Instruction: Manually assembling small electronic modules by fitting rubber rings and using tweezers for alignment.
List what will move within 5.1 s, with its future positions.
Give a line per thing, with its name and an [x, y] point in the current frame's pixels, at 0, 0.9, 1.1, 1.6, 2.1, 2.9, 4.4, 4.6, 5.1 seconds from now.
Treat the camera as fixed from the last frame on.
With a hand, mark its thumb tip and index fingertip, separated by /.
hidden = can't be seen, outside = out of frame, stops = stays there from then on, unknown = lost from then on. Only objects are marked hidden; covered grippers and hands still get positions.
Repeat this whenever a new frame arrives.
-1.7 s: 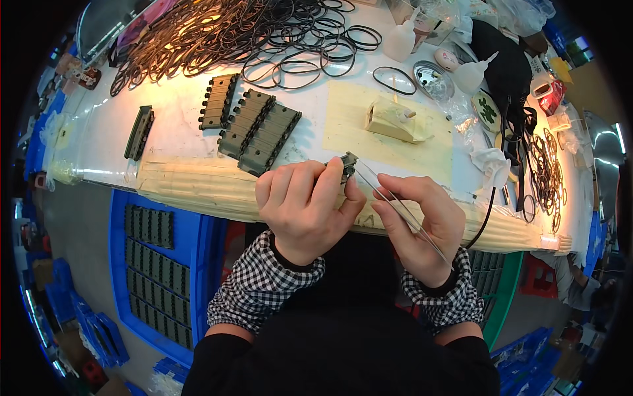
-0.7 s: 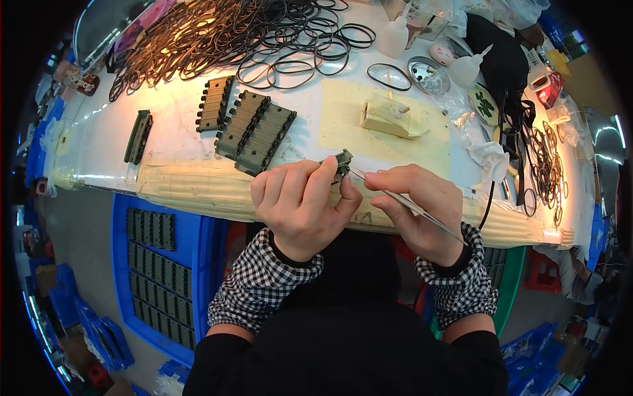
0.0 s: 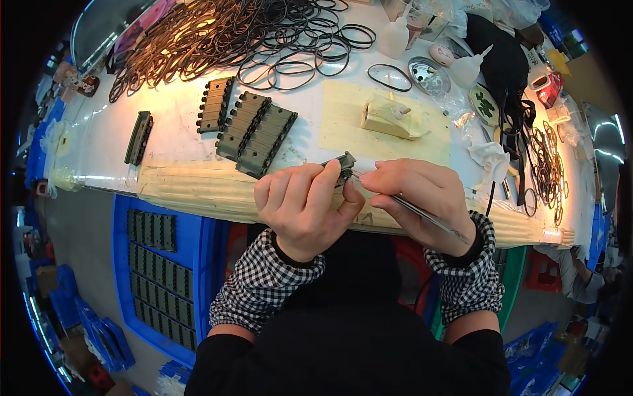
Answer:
dark green plastic module: [341, 167] [349, 191] [349, 193] [354, 193] [354, 193] [351, 157] [363, 159] [363, 159] [355, 160]
metal tweezers: [410, 206] [411, 180] [411, 178] [452, 172] [438, 172] [458, 148] [460, 153] [443, 145] [466, 139]
thin needle applicator: [393, 98] [393, 98] [393, 98] [393, 98] [393, 98] [415, 107] [400, 137] [395, 136] [418, 109]
left hand: [344, 179]/[334, 164] [348, 197]/[346, 180] [352, 201]/[347, 182] [330, 179]/[337, 176] [330, 181]/[334, 176] [348, 167]/[346, 146] [353, 172]/[353, 151] [354, 172]/[354, 151] [353, 171]/[349, 150]
right hand: [370, 204]/[370, 182] [374, 193]/[376, 173] [373, 197]/[375, 174] [422, 160]/[415, 154] [410, 161]/[401, 159] [428, 113]/[438, 103] [421, 122]/[422, 117] [407, 124]/[400, 123] [433, 105]/[431, 105]

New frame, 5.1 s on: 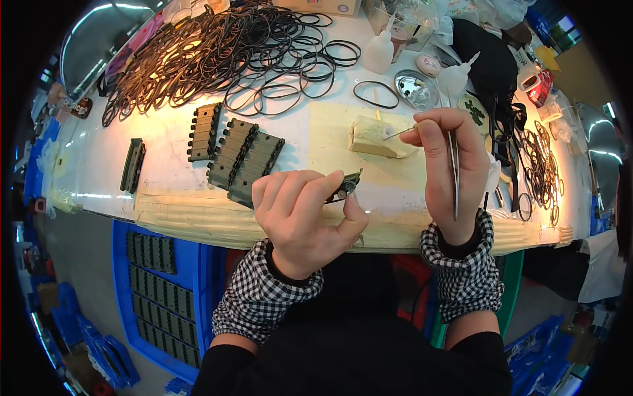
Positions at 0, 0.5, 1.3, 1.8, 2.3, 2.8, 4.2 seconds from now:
dark green plastic module: [343, 186] [356, 208] [355, 211] [362, 201] [354, 204] [350, 206] [346, 213]
metal tweezers: [454, 158] [447, 184] [458, 171] [420, 148] [416, 201] [404, 209] [398, 223]
thin needle applicator: [405, 131] [390, 170] [397, 148] [392, 120] [382, 118] stops
left hand: [342, 196]/[336, 177] [328, 186]/[341, 190] [335, 191]/[342, 193] [341, 189]/[343, 181] [346, 197]/[343, 187] [347, 215]/[342, 199] [345, 225]/[347, 214]
right hand: [419, 126]/[418, 125] [407, 159]/[405, 152] [417, 137]/[417, 136] [404, 129]/[408, 121] [373, 209]/[383, 197] [371, 211]/[373, 193] [381, 225]/[376, 213]

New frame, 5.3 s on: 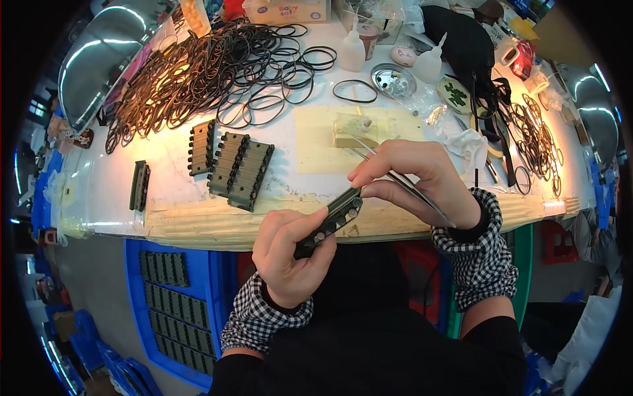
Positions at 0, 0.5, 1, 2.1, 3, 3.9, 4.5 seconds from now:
dark green plastic module: [330, 222] [364, 224] [363, 224] [343, 186] [345, 188] [354, 201] [299, 201]
metal tweezers: [404, 182] [386, 177] [385, 179] [361, 255] [361, 252] [418, 181] [383, 209]
left hand: [325, 230]/[322, 211] [366, 242]/[353, 199] [363, 241]/[351, 198] [356, 233]/[324, 196] [353, 229]/[330, 200] [346, 235]/[338, 204] [305, 207]/[304, 197]
right hand: [366, 193]/[364, 184] [348, 183]/[346, 178] [352, 184]/[345, 176] [350, 238]/[339, 221] [343, 241]/[339, 219] [374, 194]/[394, 170] [343, 218]/[360, 207]

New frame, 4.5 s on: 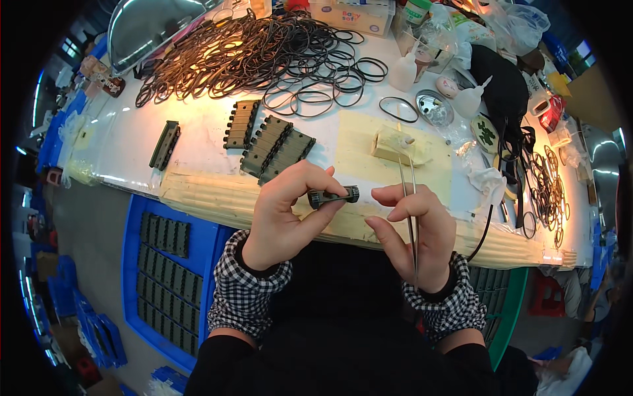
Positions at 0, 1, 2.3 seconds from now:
dark green plastic module: [333, 196] [343, 212] [355, 156]
metal tweezers: [410, 220] [410, 223] [393, 210]
left hand: [336, 203]/[340, 193] [347, 222]/[344, 209] [346, 183]/[348, 161]
right hand: [372, 220]/[392, 214] [365, 229]/[388, 221] [376, 207]/[380, 195]

